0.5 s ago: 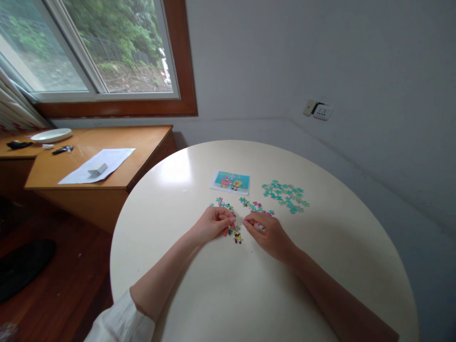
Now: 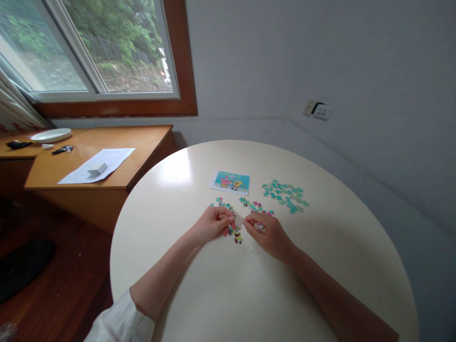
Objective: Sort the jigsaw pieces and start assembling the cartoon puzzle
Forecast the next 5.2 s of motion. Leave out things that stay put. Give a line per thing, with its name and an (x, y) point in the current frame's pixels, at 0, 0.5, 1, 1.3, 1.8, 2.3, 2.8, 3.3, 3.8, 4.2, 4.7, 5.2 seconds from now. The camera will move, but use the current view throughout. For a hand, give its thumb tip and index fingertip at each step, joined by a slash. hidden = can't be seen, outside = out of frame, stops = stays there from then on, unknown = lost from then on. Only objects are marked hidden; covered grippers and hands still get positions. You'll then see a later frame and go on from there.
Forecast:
yellow-green jigsaw piece: (240, 219) (241, 218) (240, 219) (239, 219) (239, 219) (239, 219) (238, 219) (239, 220) (242, 220) (243, 226) (243, 230) (243, 230)
left hand: (241, 217)/(235, 224) (239, 212)/(232, 225) (240, 216)/(232, 227) (242, 217)/(234, 226) (241, 217)/(235, 225) (241, 218)/(235, 225) (241, 218)/(235, 224) (242, 219)/(235, 225) (232, 207)/(226, 215) (225, 202)/(220, 210) stops
right hand: (246, 221)/(245, 228) (246, 220)/(245, 226) (245, 221)/(244, 226) (245, 221)/(243, 224) (245, 220)/(243, 222) (246, 220)/(243, 221) (245, 221)/(241, 217) (242, 224)/(240, 218) (244, 222)/(244, 219) (245, 229)/(244, 225) (245, 232)/(245, 229) (246, 232)/(245, 230)

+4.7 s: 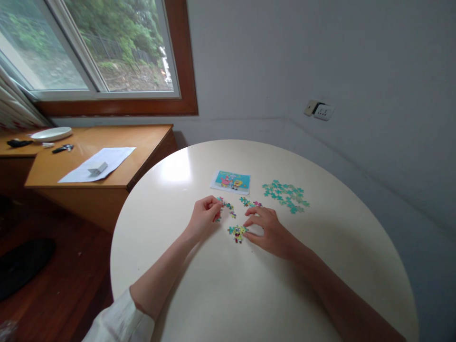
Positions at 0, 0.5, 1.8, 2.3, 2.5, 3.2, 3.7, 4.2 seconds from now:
left hand: (225, 203)/(220, 210) (226, 203)/(222, 210) (230, 224)/(231, 227) (230, 227)/(233, 229) stops

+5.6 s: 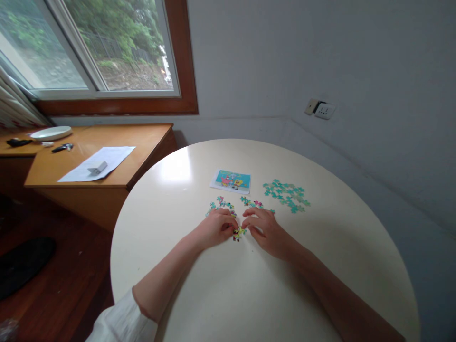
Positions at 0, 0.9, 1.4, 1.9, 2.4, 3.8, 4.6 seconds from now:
left hand: (229, 228)/(239, 233) (230, 227)/(240, 234) (229, 227)/(239, 234) (230, 228)/(239, 234) (230, 227)/(239, 234) (223, 218)/(231, 220) (222, 217)/(229, 219)
right hand: (252, 226)/(242, 229) (253, 227)/(240, 231) (254, 227)/(240, 230) (254, 226)/(239, 228) (254, 226)/(239, 229) (251, 228)/(233, 227) (253, 227)/(237, 232)

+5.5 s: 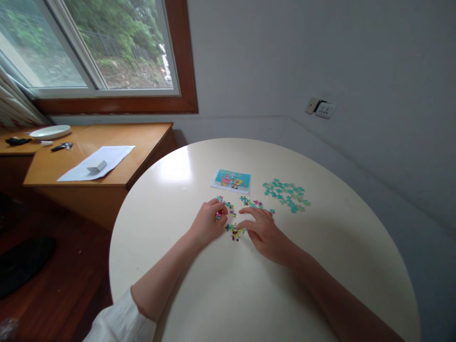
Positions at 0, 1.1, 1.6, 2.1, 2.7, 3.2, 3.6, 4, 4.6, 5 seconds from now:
left hand: (221, 216)/(228, 218) (211, 205)/(215, 207) stops
right hand: (253, 228)/(237, 230) (258, 215)/(244, 213) (274, 209)/(261, 206) (265, 214)/(261, 212) (260, 222)/(260, 219) (260, 223)/(256, 219) (259, 225)/(255, 220) (256, 222)/(254, 223) (258, 216)/(255, 220) (259, 213)/(256, 216)

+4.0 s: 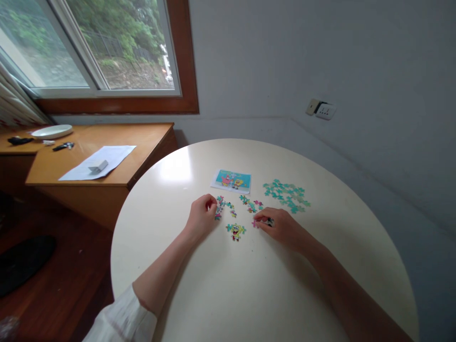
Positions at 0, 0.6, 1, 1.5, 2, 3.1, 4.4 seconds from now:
pink and teal jigsaw piece: hidden (258, 215) (258, 210) (250, 211) (241, 219) (217, 198) (213, 196)
left hand: (213, 206)/(216, 208) (213, 205)/(217, 208) (213, 206)/(216, 208) (225, 208)/(228, 208) (237, 221)/(239, 222) (217, 198)/(218, 198) (216, 193)/(213, 194)
right hand: (256, 223)/(254, 223) (258, 216)/(256, 220) (259, 213)/(256, 216) (256, 215)/(249, 212) (246, 224)/(242, 222) (254, 227)/(255, 221) (255, 226)/(257, 224)

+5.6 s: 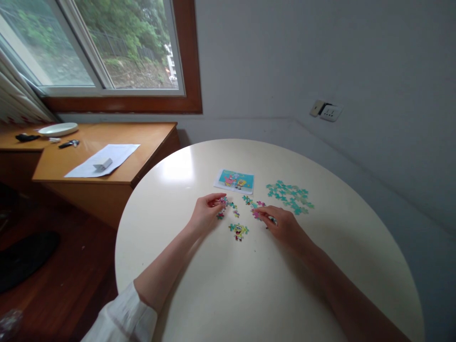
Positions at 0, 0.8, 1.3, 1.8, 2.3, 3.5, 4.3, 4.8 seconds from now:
pink and teal jigsaw piece: (224, 200) (226, 202) (226, 202) (226, 203) (232, 206) (237, 213) hidden hidden
bright pink jigsaw piece: (255, 213) (255, 214) (254, 214) (254, 214) (250, 215) (243, 218) (260, 214) (260, 212)
left hand: (229, 205)/(228, 196) (230, 207)/(229, 198) (230, 208)/(230, 198) (230, 208)/(230, 199) (238, 208)/(233, 203) (245, 212)/(238, 219) (214, 190)/(224, 193) (207, 187)/(214, 190)
right hand: (259, 213)/(253, 213) (259, 214)/(252, 212) (258, 215)/(253, 214) (257, 214)/(255, 215) (254, 217)/(250, 214) (248, 222)/(245, 218) (262, 215)/(262, 213) (262, 213)/(260, 213)

